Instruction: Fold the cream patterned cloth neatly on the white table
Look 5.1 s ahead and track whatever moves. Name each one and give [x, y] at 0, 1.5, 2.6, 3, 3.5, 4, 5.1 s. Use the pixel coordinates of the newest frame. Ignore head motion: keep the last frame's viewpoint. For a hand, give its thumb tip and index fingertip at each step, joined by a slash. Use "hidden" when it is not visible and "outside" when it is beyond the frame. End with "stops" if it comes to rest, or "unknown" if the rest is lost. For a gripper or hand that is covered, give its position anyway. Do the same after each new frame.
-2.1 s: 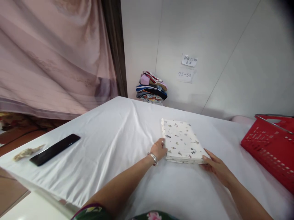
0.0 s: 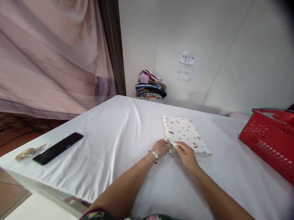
cream patterned cloth: [184, 135] [180, 139] [179, 140] [181, 140] [182, 133] [181, 134] [185, 136]
left hand: [170, 149]/[168, 145] [170, 150]/[170, 148] [170, 151]/[170, 151] [171, 152]/[171, 151] [171, 152]/[171, 150] [170, 150]/[172, 150] [183, 162]/[185, 148]
right hand: [177, 147]/[173, 146] [168, 118]/[166, 116] [165, 120]/[162, 120] [165, 123]/[163, 121] [162, 131]/[161, 127] [167, 150]/[165, 141] [204, 142]/[201, 137]

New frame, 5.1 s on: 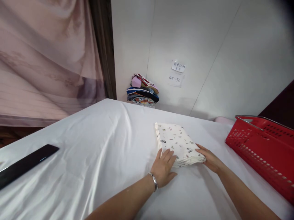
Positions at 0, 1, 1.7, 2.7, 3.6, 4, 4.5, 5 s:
cream patterned cloth: [177, 144] [193, 143] [174, 140] [168, 138] stops
left hand: [176, 172]/[178, 157] [197, 147]/[199, 140] [156, 125]/[156, 129] [151, 147]/[154, 146] [151, 151]/[153, 149] [148, 151]/[152, 150] [152, 151]/[152, 150] [151, 149]/[152, 150]
right hand: [195, 149]/[192, 143] [195, 154]/[197, 142] [190, 124]/[189, 119] [178, 151]/[174, 149] stops

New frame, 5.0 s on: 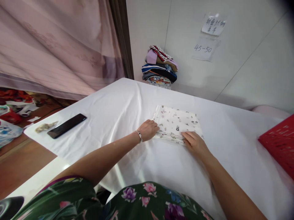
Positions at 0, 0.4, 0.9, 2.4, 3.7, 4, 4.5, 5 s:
left hand: [155, 130]/[156, 131] [155, 130]/[156, 132] [158, 135]/[160, 132] [162, 133]/[166, 134] [153, 123]/[153, 125] [155, 120]/[154, 118] [150, 127]/[149, 128] [155, 132]/[150, 133]
right hand: [185, 139]/[180, 134] [186, 138]/[181, 135] [186, 139]/[181, 136] [202, 145]/[196, 142] [199, 149]/[197, 148] [199, 143]/[197, 143] [188, 147]/[186, 138] [189, 147]/[187, 139]

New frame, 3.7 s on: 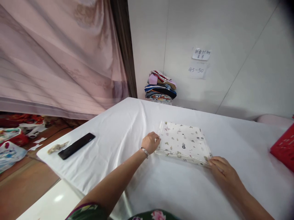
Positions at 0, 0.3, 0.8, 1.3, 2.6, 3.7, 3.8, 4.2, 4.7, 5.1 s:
left hand: [159, 139]/[159, 140] [161, 135]/[160, 133] [157, 142]/[155, 144] [162, 148]/[157, 149] [171, 147]/[168, 137] [174, 139]/[171, 131] [174, 139]/[171, 131] unknown
right hand: [210, 164]/[208, 164] [208, 158]/[207, 158] [197, 163]/[194, 153] [199, 163]/[195, 154] [198, 155]/[194, 151] [179, 148]/[177, 140] [180, 145]/[177, 138] [191, 135]/[192, 130] [191, 135]/[192, 130] [182, 130]/[184, 124]

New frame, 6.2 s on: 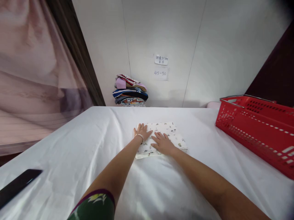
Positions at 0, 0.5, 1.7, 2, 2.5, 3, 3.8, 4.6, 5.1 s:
cream patterned cloth: [160, 138] [160, 137] [160, 138] [160, 139] [163, 140] [173, 144] [172, 143] stops
left hand: [152, 131]/[147, 126] [155, 143]/[152, 137] [142, 147]/[140, 140] [140, 147]/[138, 139] [145, 151]/[142, 141] [160, 162]/[157, 153] [143, 144]/[145, 139] [144, 134]/[148, 131] [145, 135]/[151, 131]
right hand: [152, 145]/[151, 137] [158, 144]/[155, 140] [180, 143]/[184, 147] [181, 142]/[183, 143] [187, 144]/[188, 138] [198, 143]/[200, 140] [158, 168]/[154, 153] [157, 174]/[152, 156] [158, 174]/[151, 159]

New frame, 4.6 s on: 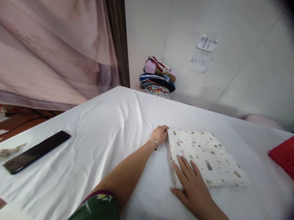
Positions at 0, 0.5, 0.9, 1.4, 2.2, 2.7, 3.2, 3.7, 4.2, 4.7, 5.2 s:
cream patterned cloth: [203, 156] [203, 156] [202, 156] [202, 156] [202, 156] [201, 156] [203, 156] [204, 158] [192, 157] [194, 157] [194, 155]
left hand: [165, 132]/[170, 129] [166, 132]/[173, 130] [165, 132]/[171, 130] [163, 134]/[170, 129] [164, 132]/[170, 130] [163, 131]/[169, 127] [177, 148]/[178, 139] [180, 151]/[180, 143] [179, 153]/[181, 144] stops

